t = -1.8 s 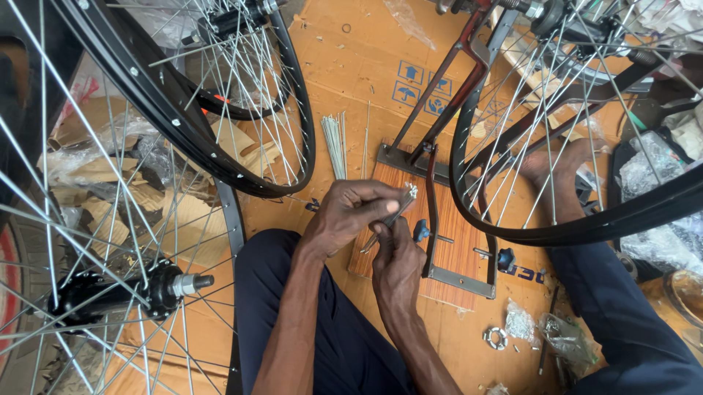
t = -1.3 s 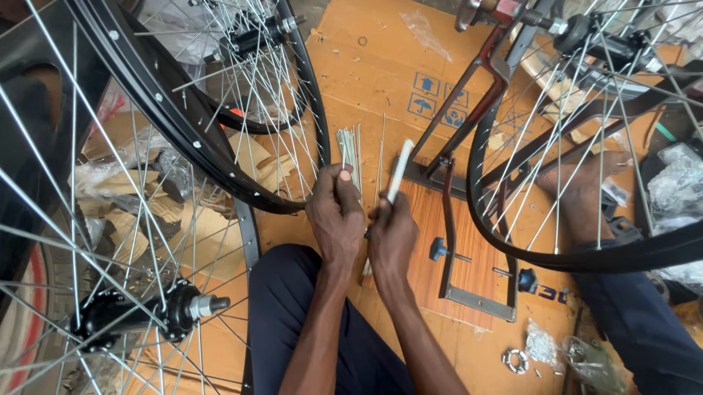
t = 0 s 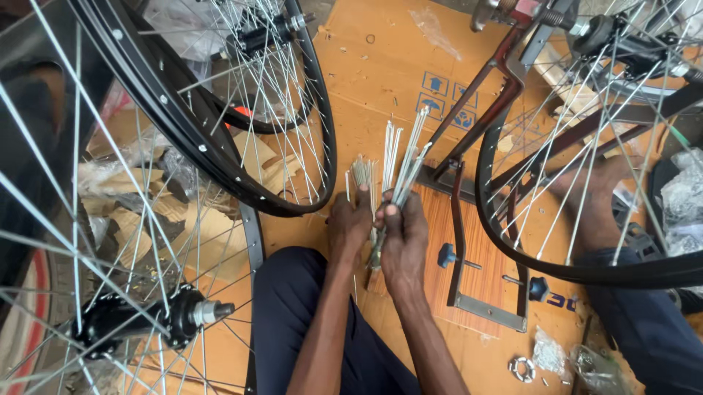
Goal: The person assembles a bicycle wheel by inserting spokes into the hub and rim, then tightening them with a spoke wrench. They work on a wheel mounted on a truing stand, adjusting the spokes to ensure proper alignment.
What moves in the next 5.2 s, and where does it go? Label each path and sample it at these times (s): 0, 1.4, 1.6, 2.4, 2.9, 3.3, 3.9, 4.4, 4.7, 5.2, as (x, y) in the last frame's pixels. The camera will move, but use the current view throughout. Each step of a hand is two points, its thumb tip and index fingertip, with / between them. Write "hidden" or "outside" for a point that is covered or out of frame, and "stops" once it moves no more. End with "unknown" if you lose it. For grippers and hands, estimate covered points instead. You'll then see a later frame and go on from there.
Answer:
small bunch of silver spokes: (395, 192) (462, 132) (513, 129) (418, 238) (431, 259) (424, 239) stops
large bundle of silver spokes: (362, 203) (390, 204) (352, 202) (359, 210) stops
left hand: (363, 187)/(362, 207) (394, 188)/(389, 199) (362, 177)/(358, 190) (419, 207)/(433, 186) (422, 218)/(438, 207) (425, 222)/(440, 212) (421, 221)/(426, 212) (427, 231)/(429, 228) stops
right hand: (390, 206)/(385, 199) (455, 128)/(463, 121) (506, 108)/(510, 97) (407, 251)/(405, 245) (416, 257)/(422, 246) (412, 248)/(415, 245) (410, 249)/(419, 236) (413, 250)/(416, 239) (414, 250)/(415, 239) (416, 247)/(414, 250)

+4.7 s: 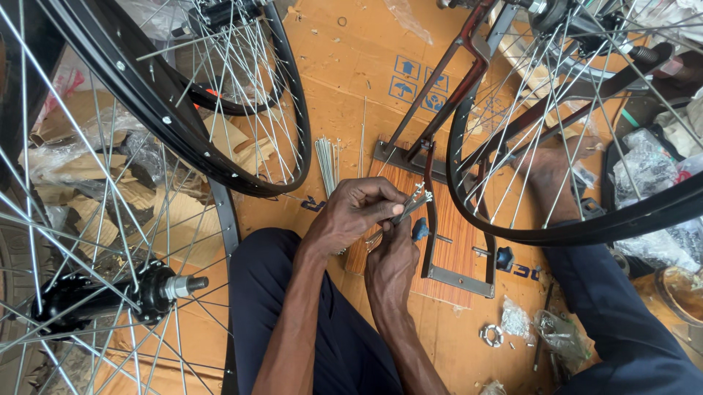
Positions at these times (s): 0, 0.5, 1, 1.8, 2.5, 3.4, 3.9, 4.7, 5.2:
small bunch of silver spokes: (402, 213) (402, 214) (403, 216) (384, 190) (365, 180) (351, 173) (348, 175) hidden hidden
large bundle of silver spokes: (328, 185) (328, 185) (328, 185) (329, 187) (324, 182) (332, 189) (334, 189) (340, 185) (357, 164)
left hand: (402, 208)/(403, 208) (400, 204)/(400, 204) (382, 179)/(384, 178) (333, 179)/(333, 179) (324, 185)/(330, 180) (325, 186)/(332, 190) (326, 175)/(337, 184) (324, 189)/(328, 181) (319, 164)/(333, 173)
right hand: (391, 227)/(392, 215) (392, 224)/(391, 227) (392, 224)/(390, 218) (375, 199)/(380, 208) (349, 185)/(352, 185) (338, 179)/(350, 179) (342, 174)/(341, 173) (327, 183)/(353, 172) (355, 143)/(362, 145)

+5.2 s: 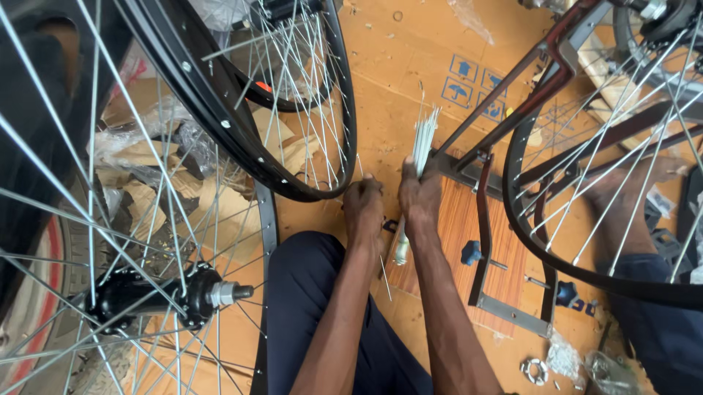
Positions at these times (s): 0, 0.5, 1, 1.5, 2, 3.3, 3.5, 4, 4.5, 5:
large bundle of silver spokes: (414, 181) (435, 177) (432, 178) (417, 222) outside (658, 319) (663, 319) (659, 317) stops
single silver spoke: (373, 225) (388, 167) (399, 167) (391, 161) (417, 204) (685, 311) (682, 317) hidden hidden hidden
left hand: (368, 175)/(382, 185) (388, 156)/(405, 151) (401, 164)/(412, 147) (396, 163)/(406, 153) (416, 221)/(434, 229) (679, 309)/(690, 296) (685, 317)/(680, 307) (682, 313)/(673, 308) (686, 314)/(673, 311) (679, 310)/(669, 308)
right hand: (409, 157)/(415, 158) (421, 167)/(443, 148) (411, 174)/(436, 150) (411, 230)/(411, 227) outside (618, 317)/(619, 304) (620, 318)/(624, 305) (622, 316)/(622, 303) (620, 316)/(626, 299) (621, 318)/(634, 304)

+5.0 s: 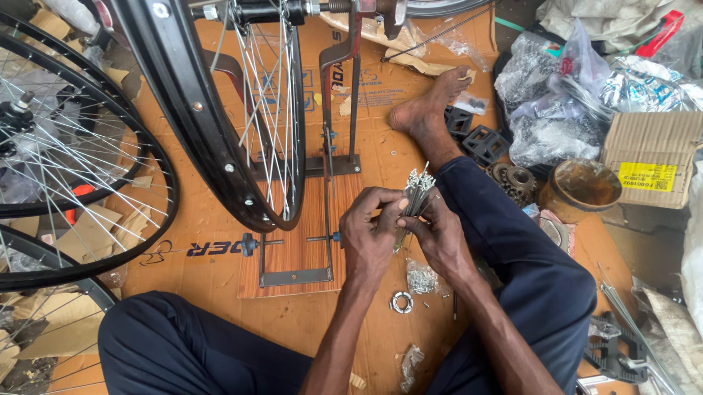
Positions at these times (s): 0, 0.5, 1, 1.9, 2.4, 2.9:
right hand: (403, 221)/(407, 203) (402, 221)/(412, 202) (403, 220)/(406, 204) (401, 225)/(409, 207) (402, 227)/(408, 208) (403, 223)/(417, 190)

